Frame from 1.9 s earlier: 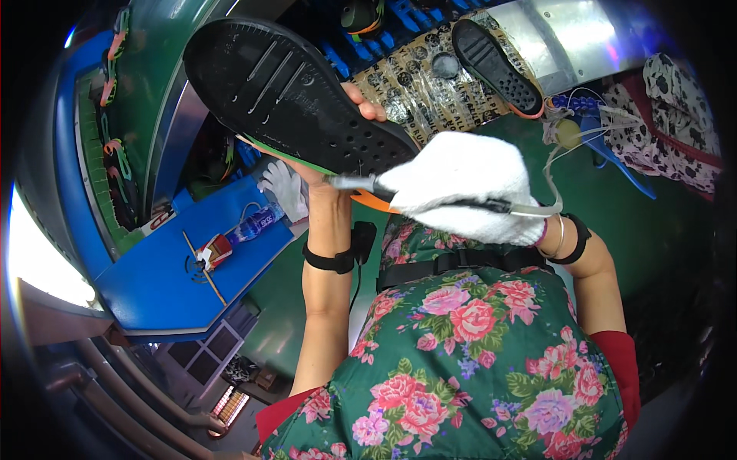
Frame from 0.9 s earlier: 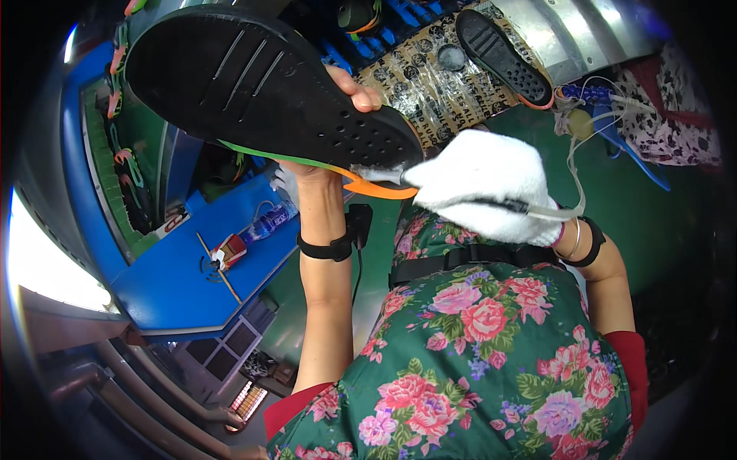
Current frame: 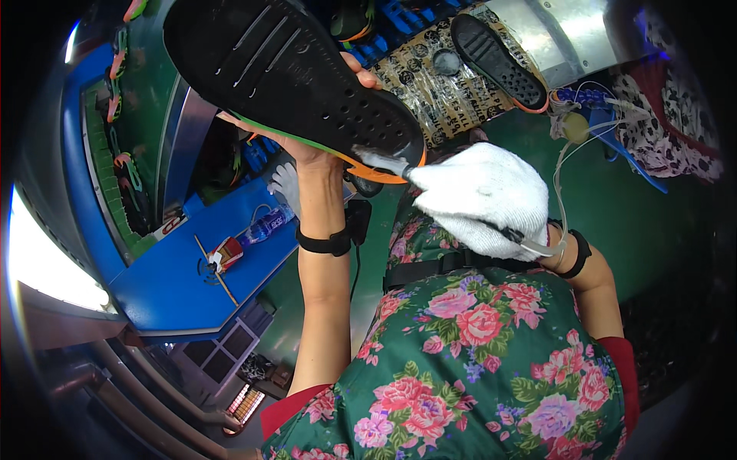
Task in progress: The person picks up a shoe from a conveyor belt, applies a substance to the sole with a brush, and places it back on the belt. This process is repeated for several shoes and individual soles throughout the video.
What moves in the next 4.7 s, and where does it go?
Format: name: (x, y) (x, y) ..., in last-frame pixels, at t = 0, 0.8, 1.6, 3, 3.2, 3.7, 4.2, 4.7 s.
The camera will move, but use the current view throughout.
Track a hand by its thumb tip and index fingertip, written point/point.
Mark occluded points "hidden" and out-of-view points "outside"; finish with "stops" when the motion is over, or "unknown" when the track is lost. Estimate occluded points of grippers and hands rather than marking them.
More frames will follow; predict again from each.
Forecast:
black sole with orange and green trim: (302, 86) (300, 84) (377, 95) (402, 126) (402, 125) (395, 121) (349, 101) (316, 86)
glue brush with feed tube: (424, 182) (437, 185) (418, 206) (453, 129) (416, 68) (392, 107) (399, 112) (400, 178)
left hand: (217, 134)/(330, 54) (242, 104)/(349, 63) (275, 76)/(402, 53) (343, 142)/(410, 106) (350, 129)/(420, 89) (358, 133)/(419, 105) (307, 116)/(372, 58) (293, 103)/(359, 40)
right hand: (438, 209)/(419, 205) (446, 205)/(439, 195) (443, 230)/(415, 233) (460, 151)/(446, 128) (449, 124)/(410, 93) (420, 160)/(377, 135) (421, 147)/(402, 122) (412, 195)/(395, 183)

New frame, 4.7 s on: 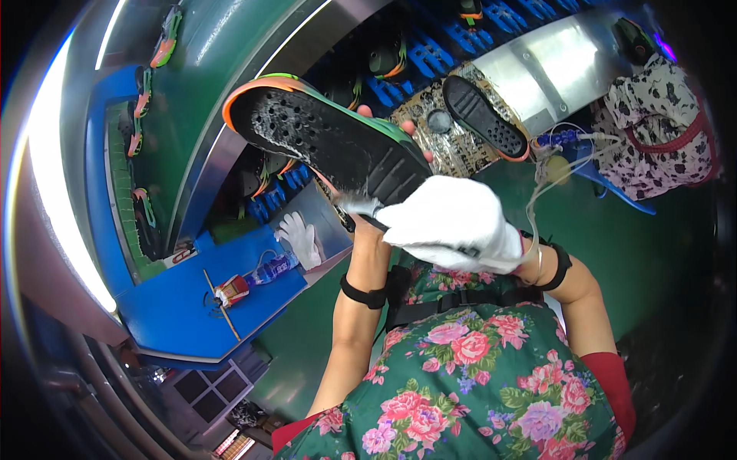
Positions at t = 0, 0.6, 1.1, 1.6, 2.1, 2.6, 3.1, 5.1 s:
black sole with orange and green trim: (332, 144) (328, 150) (346, 140) (389, 139) (382, 130) (394, 160) (227, 204) hidden
glue brush with feed tube: (397, 219) (411, 238) (420, 220) (418, 235) (426, 222) (429, 155) (483, 163) (468, 158)
left hand: (312, 157)/(367, 107) (299, 159)/(348, 105) (286, 166)/(382, 111) (326, 138)/(390, 122) (332, 126)/(388, 116) (350, 162)/(396, 142) (201, 261)/(250, 189) (273, 157)/(239, 119)
right hand: (407, 233)/(394, 223) (420, 261)/(411, 254) (426, 234)/(421, 228) (441, 259)/(414, 260) (444, 232)/(441, 225) (437, 190)/(407, 177) (495, 167)/(490, 151) (468, 154)/(460, 141)

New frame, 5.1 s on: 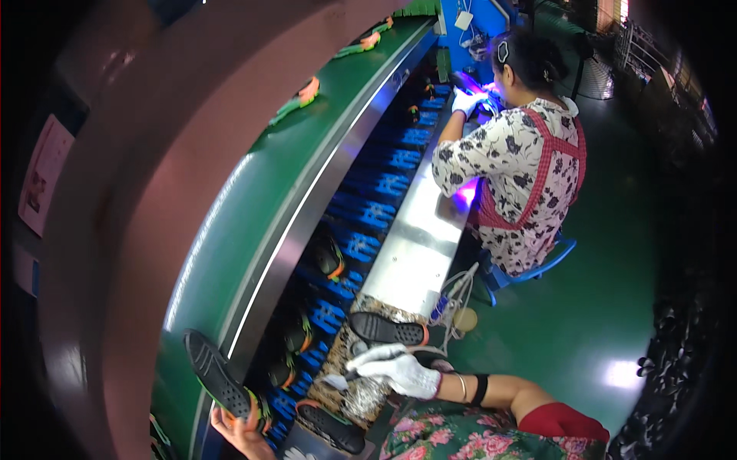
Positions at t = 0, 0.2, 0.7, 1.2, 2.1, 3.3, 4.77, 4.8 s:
black sole with orange and green trim: (223, 379) (249, 401) (328, 410) (338, 401) (316, 407) (292, 404) (264, 412) (264, 412)
glue brush with feed tube: (363, 373) (328, 384) (318, 403) (305, 413) (303, 409) (336, 427) (346, 423) (346, 421)
left hand: (249, 410)/(221, 388) (256, 411)/(248, 394) (300, 429)/(319, 394) (306, 422)/(334, 384) (301, 424)/(321, 392) (276, 428)/(304, 390) (260, 422)/(276, 390) (261, 423)/(277, 390)
right hand: (361, 371)/(353, 365) (334, 384)/(323, 376) (322, 409)/(310, 400) (314, 412)/(300, 407) (323, 418)/(307, 412) (347, 433)/(329, 430) (358, 430)/(347, 425) (358, 428)/(347, 423)

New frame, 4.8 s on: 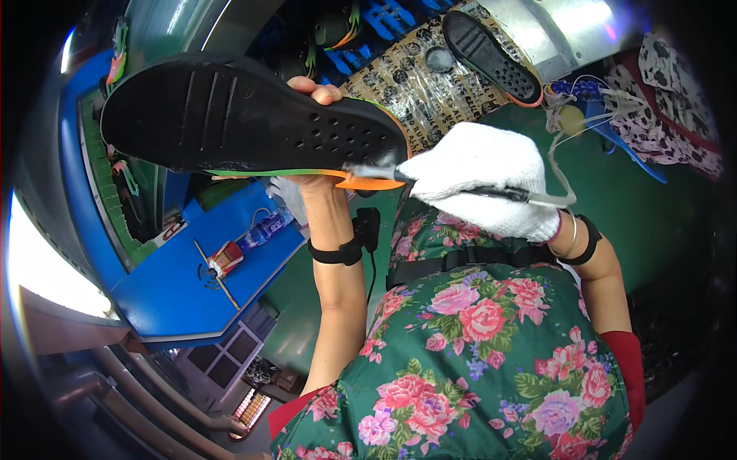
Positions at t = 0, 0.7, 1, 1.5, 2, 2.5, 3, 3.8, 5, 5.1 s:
black sole with orange and green trim: (259, 124) (274, 104) (284, 94) (323, 65) (384, 81) (413, 89) (404, 103) (392, 117) (363, 75) (344, 87)
glue brush with feed tube: (419, 179) (416, 188) (423, 169) (441, 181) (431, 192) (429, 182) (460, 127) (451, 132) (392, 126) (402, 105)
left hand: (247, 147)/(298, 81) (246, 154)/(308, 67) (242, 152)/(310, 59) (258, 111)/(365, 55) (283, 70)/(403, 40) (341, 55)/(422, 64) (349, 91)/(409, 81) (346, 139)/(418, 95) (324, 108)/(396, 61) (317, 104)/(372, 53)
right hand: (433, 203)/(422, 188) (425, 216)/(405, 211) (442, 200)/(431, 186) (454, 204)/(446, 191) (447, 220)/(426, 215) (448, 204)/(426, 203) (467, 137)/(458, 121) (460, 149)/(456, 141) (410, 159)/(385, 146) (418, 144)/(399, 128)

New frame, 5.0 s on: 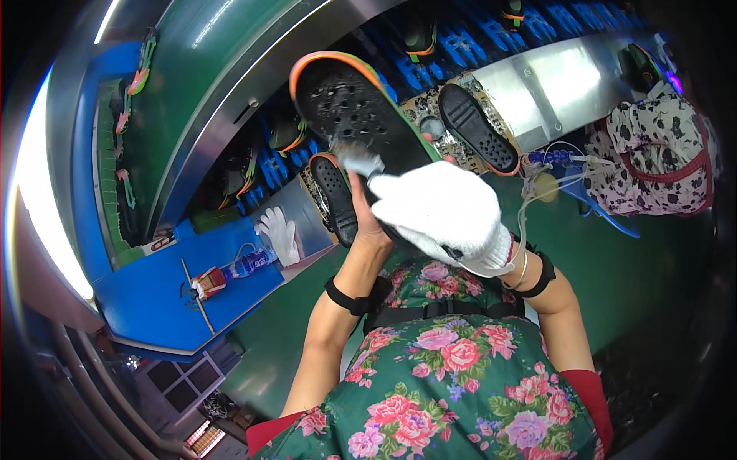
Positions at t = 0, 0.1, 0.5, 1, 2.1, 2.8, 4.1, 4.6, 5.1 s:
black sole with orange and green trim: (371, 138) (352, 146) (336, 140) (332, 144) (376, 151) (380, 135) hidden hidden hidden
glue brush with feed tube: (391, 189) (402, 172) (409, 181) (401, 247) (405, 272) (408, 221) (467, 178) (498, 177) (492, 167)
left hand: (333, 162)/(400, 130) (327, 157)/(381, 119) (299, 162)/(373, 102) (296, 155)/(364, 103) (306, 151)/(395, 133) (322, 144)/(379, 128) (192, 68)/(213, 50) unknown
right hand: (403, 217)/(385, 204) (411, 206)/(398, 191) (418, 207)/(409, 194) (413, 254)/(403, 248) (422, 294)/(406, 287) (419, 235)/(415, 232) (470, 181)/(466, 167) (494, 176)/(491, 166) (492, 171)/(489, 161)

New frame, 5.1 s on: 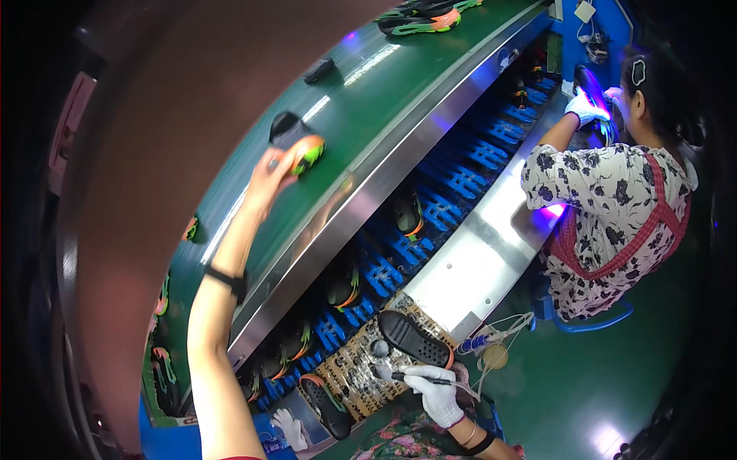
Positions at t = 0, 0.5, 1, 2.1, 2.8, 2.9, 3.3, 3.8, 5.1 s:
black sole with orange and green trim: (296, 143) (268, 336) (305, 394) (332, 401) (318, 395) (317, 401) (314, 397) (288, 398) (260, 400)
glue brush with feed tube: (409, 377) (359, 387) (296, 419) (291, 424) (289, 430) (290, 421) (301, 424) (309, 439) (325, 440)
left hand: (287, 158)/(287, 162) (274, 359)/(250, 338) (307, 422)/(314, 390) (296, 410)/(339, 389) (298, 407)/(329, 391) (295, 407)/(328, 391) (291, 405)/(332, 392) (266, 407)/(310, 400) (260, 399)/(285, 393)
right hand: (409, 380)/(406, 373) (366, 390)/(357, 380) (301, 423)/(293, 414) (308, 437)/(288, 429) (301, 441)/(286, 435) (303, 437)/(288, 430) (313, 439)/(295, 434) (319, 447)/(303, 443) (331, 449)/(323, 448)

